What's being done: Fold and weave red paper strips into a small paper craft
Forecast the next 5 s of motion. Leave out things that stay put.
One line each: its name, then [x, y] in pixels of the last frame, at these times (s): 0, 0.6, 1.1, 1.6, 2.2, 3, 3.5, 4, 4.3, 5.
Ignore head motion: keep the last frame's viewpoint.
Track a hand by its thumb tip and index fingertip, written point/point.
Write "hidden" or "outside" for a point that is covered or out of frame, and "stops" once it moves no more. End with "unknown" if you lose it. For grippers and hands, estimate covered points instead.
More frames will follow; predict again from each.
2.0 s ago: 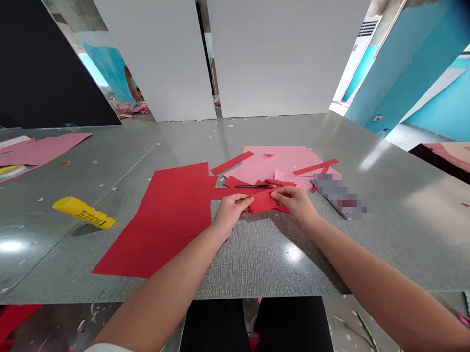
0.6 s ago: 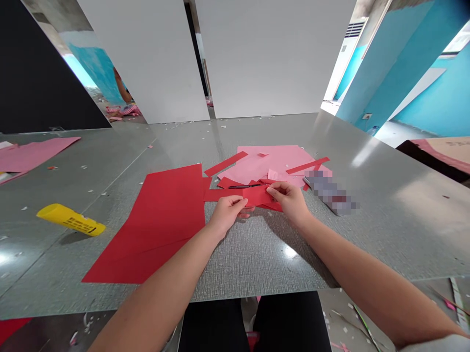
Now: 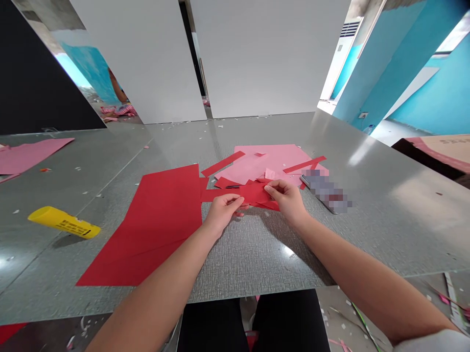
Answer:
folded red paper strip: [254, 194] [253, 193] [252, 192] [248, 193] [245, 192] [249, 200] [254, 225] [253, 223] [256, 224] [255, 216]
left hand: [246, 198]/[245, 199] [241, 197]/[239, 196] [242, 196]/[238, 196] [235, 193]/[234, 194] [231, 191]/[232, 195] [244, 197]/[247, 202] [254, 211]/[251, 223] [251, 210]/[249, 222] [247, 211]/[248, 221] [250, 203]/[252, 207]
right hand: [265, 186]/[266, 189] [265, 187]/[265, 190] [265, 188]/[265, 190] [262, 192]/[262, 194] [261, 193]/[262, 196] [257, 198]/[258, 198] [259, 211]/[257, 212] [254, 208]/[254, 211] [257, 206]/[258, 212] [256, 203]/[256, 203]

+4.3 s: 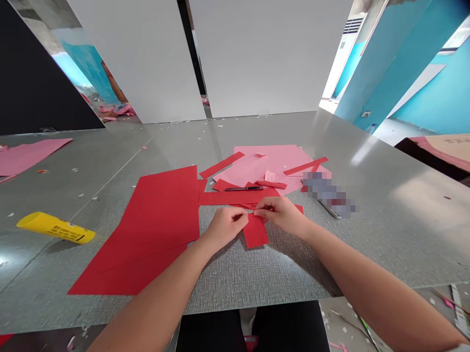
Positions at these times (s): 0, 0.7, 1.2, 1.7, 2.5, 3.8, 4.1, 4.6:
folded red paper strip: [255, 231] [254, 221] [250, 203] [249, 207] [247, 202] [246, 224] [253, 219] [253, 211]
left hand: [246, 216]/[246, 227] [249, 208]/[251, 212] [246, 205]/[244, 204] [247, 205]/[247, 203] [243, 201]/[244, 203] [248, 206]/[248, 208] [242, 204]/[240, 206] [249, 209]/[247, 210]
right hand: [256, 212]/[258, 218] [255, 208]/[255, 208] [256, 204]/[259, 205] [255, 207]/[262, 210] [257, 205]/[262, 207] [251, 211]/[251, 212] [257, 206]/[258, 210] [260, 202]/[261, 199]

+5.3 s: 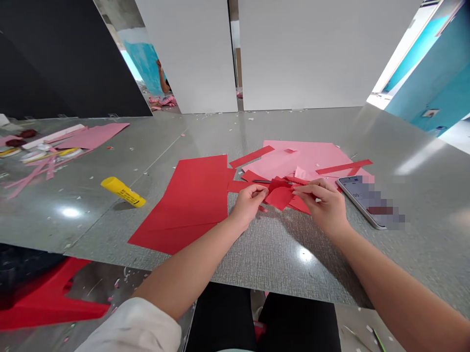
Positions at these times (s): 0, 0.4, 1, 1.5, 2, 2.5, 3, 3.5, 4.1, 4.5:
folded red paper strip: [280, 195] [282, 206] [289, 215] [292, 216] [296, 212] [296, 213] [291, 215] [291, 215] [285, 218] [281, 221]
left hand: [268, 190]/[270, 190] [263, 198]/[266, 197] [276, 215]/[277, 216] [287, 243]/[285, 221] [293, 261]/[289, 222] [293, 260]/[291, 222] [293, 260]/[291, 221] [295, 260]/[291, 220] [281, 262]/[284, 223] [272, 268]/[273, 231]
right hand: [299, 192]/[295, 192] [294, 203]/[300, 208] [303, 201]/[299, 199] [303, 205]/[301, 199] [302, 211]/[296, 194] [309, 209]/[297, 199] [311, 227]/[292, 216] [306, 226]/[290, 215] [302, 228]/[288, 217] [301, 228]/[288, 218]

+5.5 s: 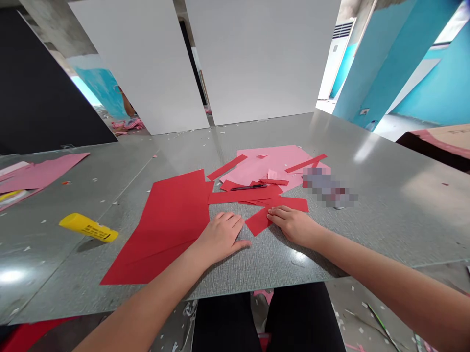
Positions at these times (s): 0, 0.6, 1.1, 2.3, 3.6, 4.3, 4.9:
folded red paper strip: [261, 221] [269, 214] [274, 207] [256, 222] [260, 209] [262, 211] [260, 203]
left hand: [253, 246]/[246, 225] [258, 225]/[262, 225] [260, 225]/[269, 221] [253, 207]/[254, 197] [256, 211]/[257, 204] [258, 212]/[259, 208] [253, 205]/[254, 206]
right hand: [278, 224]/[267, 218] [284, 210]/[274, 205] [282, 195]/[280, 188] [262, 214]/[262, 215] [271, 201]/[271, 200] stops

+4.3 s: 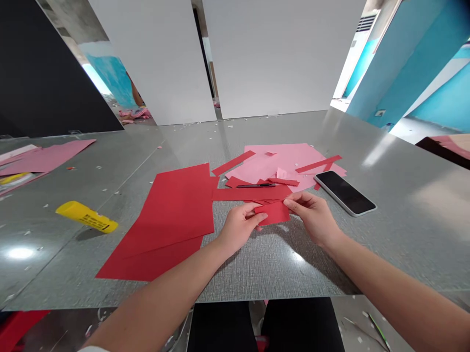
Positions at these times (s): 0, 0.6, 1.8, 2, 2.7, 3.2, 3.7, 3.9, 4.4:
folded red paper strip: [272, 213] [270, 204] [276, 210] [277, 209] [280, 209] [281, 209] [283, 209] [284, 210] [287, 210]
left hand: [268, 214]/[269, 210] [264, 206]/[264, 207] [263, 218]/[267, 215] [263, 219]/[268, 209] [266, 220]/[269, 207] [269, 221]/[270, 209] [265, 222]/[271, 219] stops
right hand: [286, 201]/[286, 202] [283, 203]/[284, 204] [287, 203]/[286, 201] [288, 199]/[291, 207] [293, 205]/[295, 213] [293, 205]/[295, 212] [294, 205]/[296, 212] [296, 208]/[299, 215] [300, 210]/[303, 218]

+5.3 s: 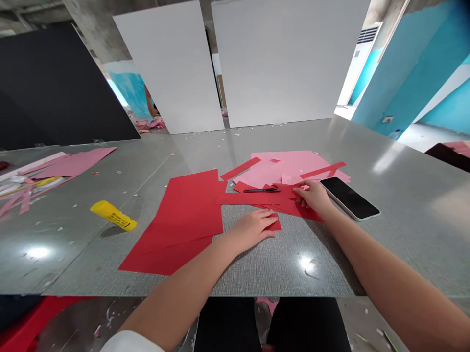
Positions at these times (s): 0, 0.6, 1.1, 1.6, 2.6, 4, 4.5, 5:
folded red paper strip: [272, 221] [266, 226] [277, 224] [277, 215] [281, 213] [291, 201] [267, 205] [273, 204]
left hand: [278, 235]/[279, 219] [268, 225]/[274, 206] [264, 225]/[270, 233] [269, 219]/[268, 219] [266, 220]/[264, 226] [276, 227]/[269, 213] [263, 201]/[262, 194] [272, 204]/[271, 194]
right hand: [294, 189]/[295, 187] [282, 200]/[279, 199] [277, 210]/[273, 198] [285, 204]/[295, 211] [292, 210]/[294, 218] [302, 197]/[304, 206] [271, 218]/[266, 201] [276, 206]/[278, 208]

